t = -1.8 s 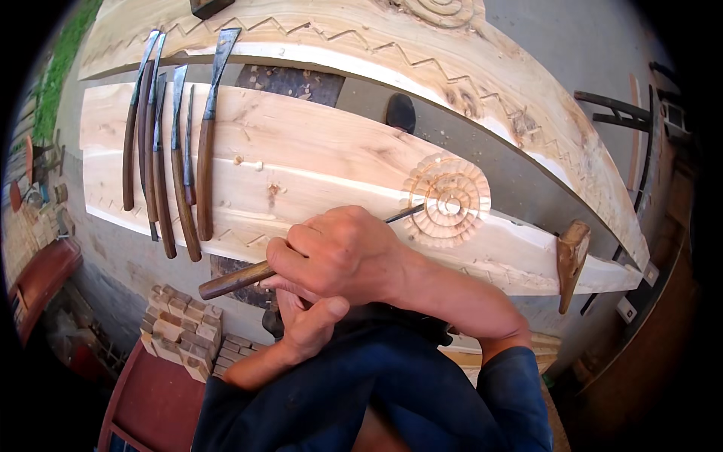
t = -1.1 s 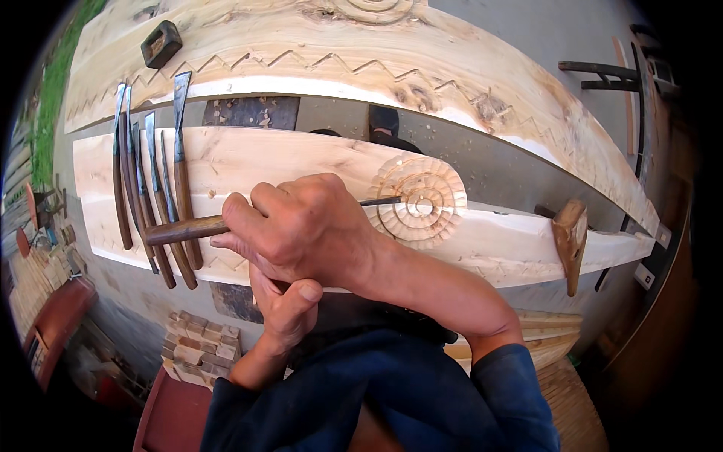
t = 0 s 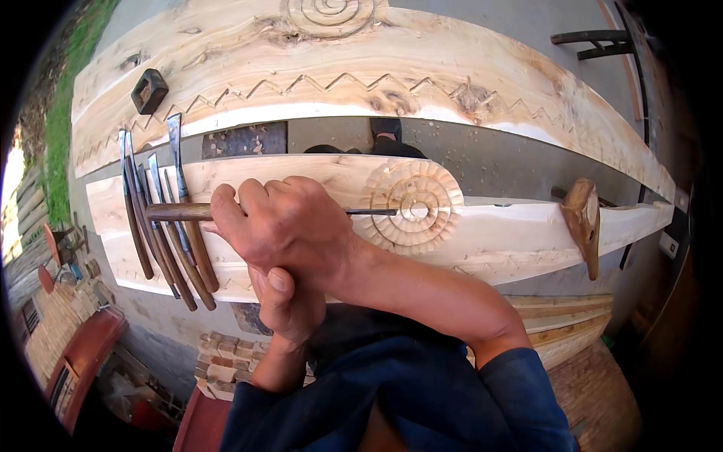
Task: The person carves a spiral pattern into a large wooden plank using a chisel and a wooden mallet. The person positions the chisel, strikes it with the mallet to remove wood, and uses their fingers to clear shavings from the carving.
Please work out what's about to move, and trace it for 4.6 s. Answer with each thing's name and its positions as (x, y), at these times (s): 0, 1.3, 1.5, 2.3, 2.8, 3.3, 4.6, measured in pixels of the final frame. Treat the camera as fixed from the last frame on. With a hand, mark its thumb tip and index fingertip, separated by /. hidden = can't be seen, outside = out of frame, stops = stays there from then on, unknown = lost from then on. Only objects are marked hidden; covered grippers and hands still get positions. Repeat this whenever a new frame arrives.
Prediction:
narrow chisel with dark wooden handle: (271, 211) (271, 153) (271, 153) (272, 163) (271, 161) (287, 152) (262, 169)
left hand: (273, 280)/(271, 200) (333, 256)/(279, 175) (332, 254)/(279, 179) (342, 245)/(288, 185) (338, 244)/(273, 181) (350, 236)/(291, 171) (339, 248)/(258, 181)
right hand: (249, 222)/(254, 217) (222, 159)/(253, 157) (222, 162)/(251, 159) (234, 172)/(262, 168) (230, 173)/(259, 168) (240, 157)/(270, 154) (231, 182)/(251, 175)

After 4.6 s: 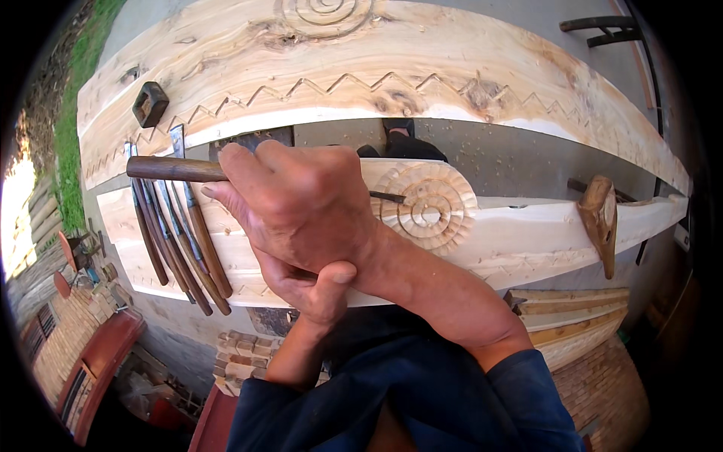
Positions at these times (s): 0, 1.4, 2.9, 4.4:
narrow chisel with dark wooden handle: (267, 179) (188, 0) (262, 163) (297, 141)
left hand: (348, 257)/(265, 189) (321, 220)/(302, 194) (277, 314)/(335, 175) (385, 273)/(337, 167)
right hand: (236, 193)/(255, 186) (165, 36)/outside (226, 165)/(202, 108) (250, 140)/(238, 89)

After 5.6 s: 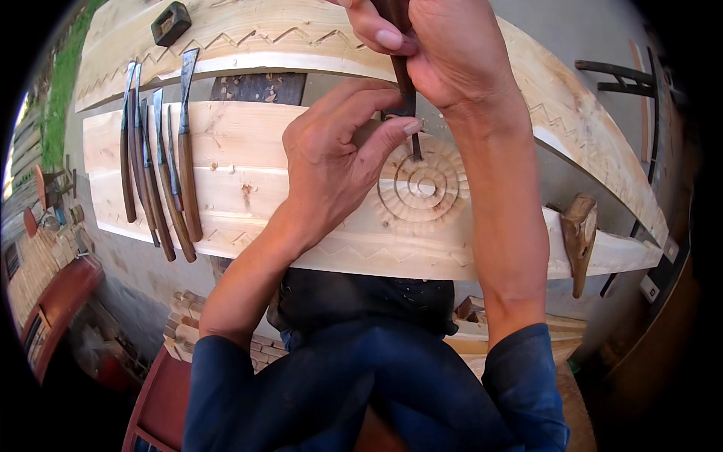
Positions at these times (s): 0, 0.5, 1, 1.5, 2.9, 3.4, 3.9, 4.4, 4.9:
narrow chisel with dark wooden handle: (402, 70) (387, 78) (382, 81) (381, 81) (344, 79) (353, 88) (356, 72) (354, 77) (350, 80)
left hand: (410, 122)/(399, 102) (405, 119)/(390, 113) (403, 119)/(384, 114) (399, 115)/(387, 112) (382, 119)/(358, 126) (390, 126)/(364, 127) (389, 124)/(370, 126) (386, 122)/(364, 128) (385, 119)/(363, 126)
right hand: outside outside outside outside outside/(261, 28) outside/(270, 40) outside/(268, 10) outside/(267, 16) outside/(256, 36)

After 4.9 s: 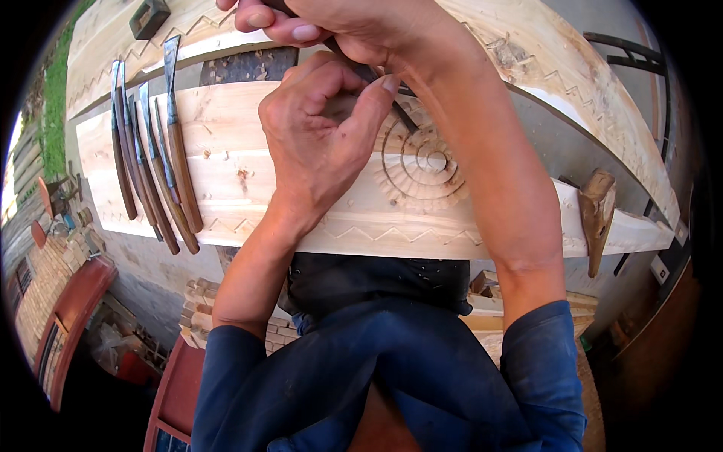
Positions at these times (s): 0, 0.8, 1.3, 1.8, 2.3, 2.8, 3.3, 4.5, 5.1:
narrow chisel with dark wooden handle: (339, 49) (339, 51) (341, 53) (349, 62) (378, 48) (379, 54) (368, 60) (459, 22) (394, 36)
left hand: (383, 89)/(360, 98) (386, 88)/(362, 101) (383, 89)/(363, 98) (391, 94)/(369, 101) (400, 91)/(383, 91) (399, 94)/(381, 94) (399, 99)/(377, 96) (398, 96)/(391, 79) (408, 93)/(395, 86)
right hand: outside/(228, 14) outside/(230, 10) outside/(241, 10) outside/(250, 17) outside outside outside unknown

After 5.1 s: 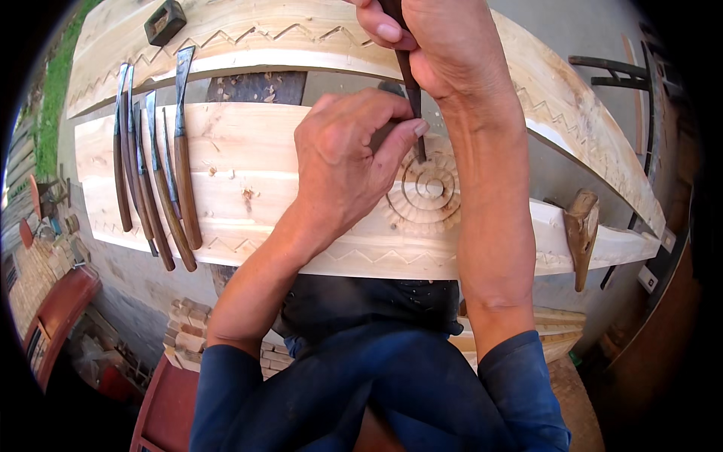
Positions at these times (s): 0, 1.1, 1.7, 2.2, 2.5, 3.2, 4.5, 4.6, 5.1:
narrow chisel with dark wooden handle: (407, 70) (384, 87) (453, 69) (486, 64) (427, 57) (288, 128) (281, 126) (284, 121) (300, 115)
left hand: (413, 124)/(402, 116) (402, 129)/(392, 120) (405, 121)/(400, 120) (383, 107)/(391, 104) (411, 126)/(397, 103) (371, 277)/(328, 139) (366, 256)/(314, 140) (368, 249)/(316, 138) (379, 228)/(332, 141)
right hand: outside outside/(294, 1) outside outside outside (199, 126)/(209, 116) (189, 121)/(203, 108) (193, 116)/(205, 103) (220, 106)/(232, 95)

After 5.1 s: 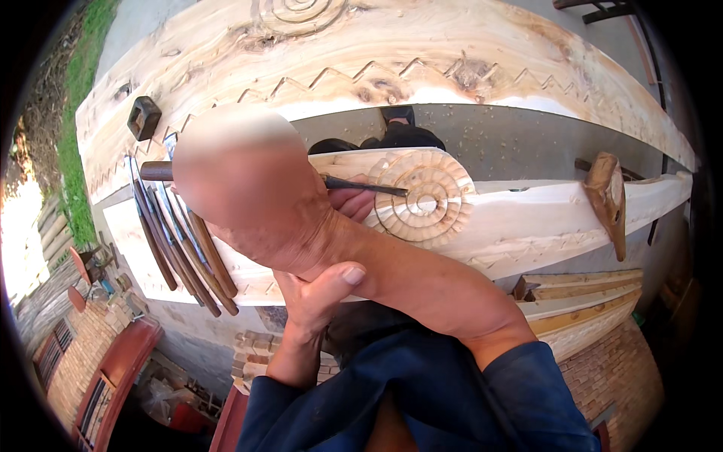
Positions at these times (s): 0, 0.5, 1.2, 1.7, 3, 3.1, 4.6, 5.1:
narrow chisel with dark wooden handle: (273, 176) (262, 191) (262, 158) (271, 158) (273, 235) (272, 236) (266, 204) (272, 198)
left hand: (358, 268)/(321, 179) (329, 289)/(311, 180) (348, 268)/(311, 161) (346, 248)/(316, 163) (332, 315)/(324, 207) (334, 314)/(319, 206) (334, 273)/(323, 192) (343, 266)/(332, 193)
right hand: (205, 190)/(211, 179) (192, 210)/(196, 199) (171, 163)/(193, 149) (182, 159)/(203, 148) (221, 275)/(215, 255) (221, 275)/(213, 254) (196, 229)/(203, 201) (209, 216)/(208, 194)

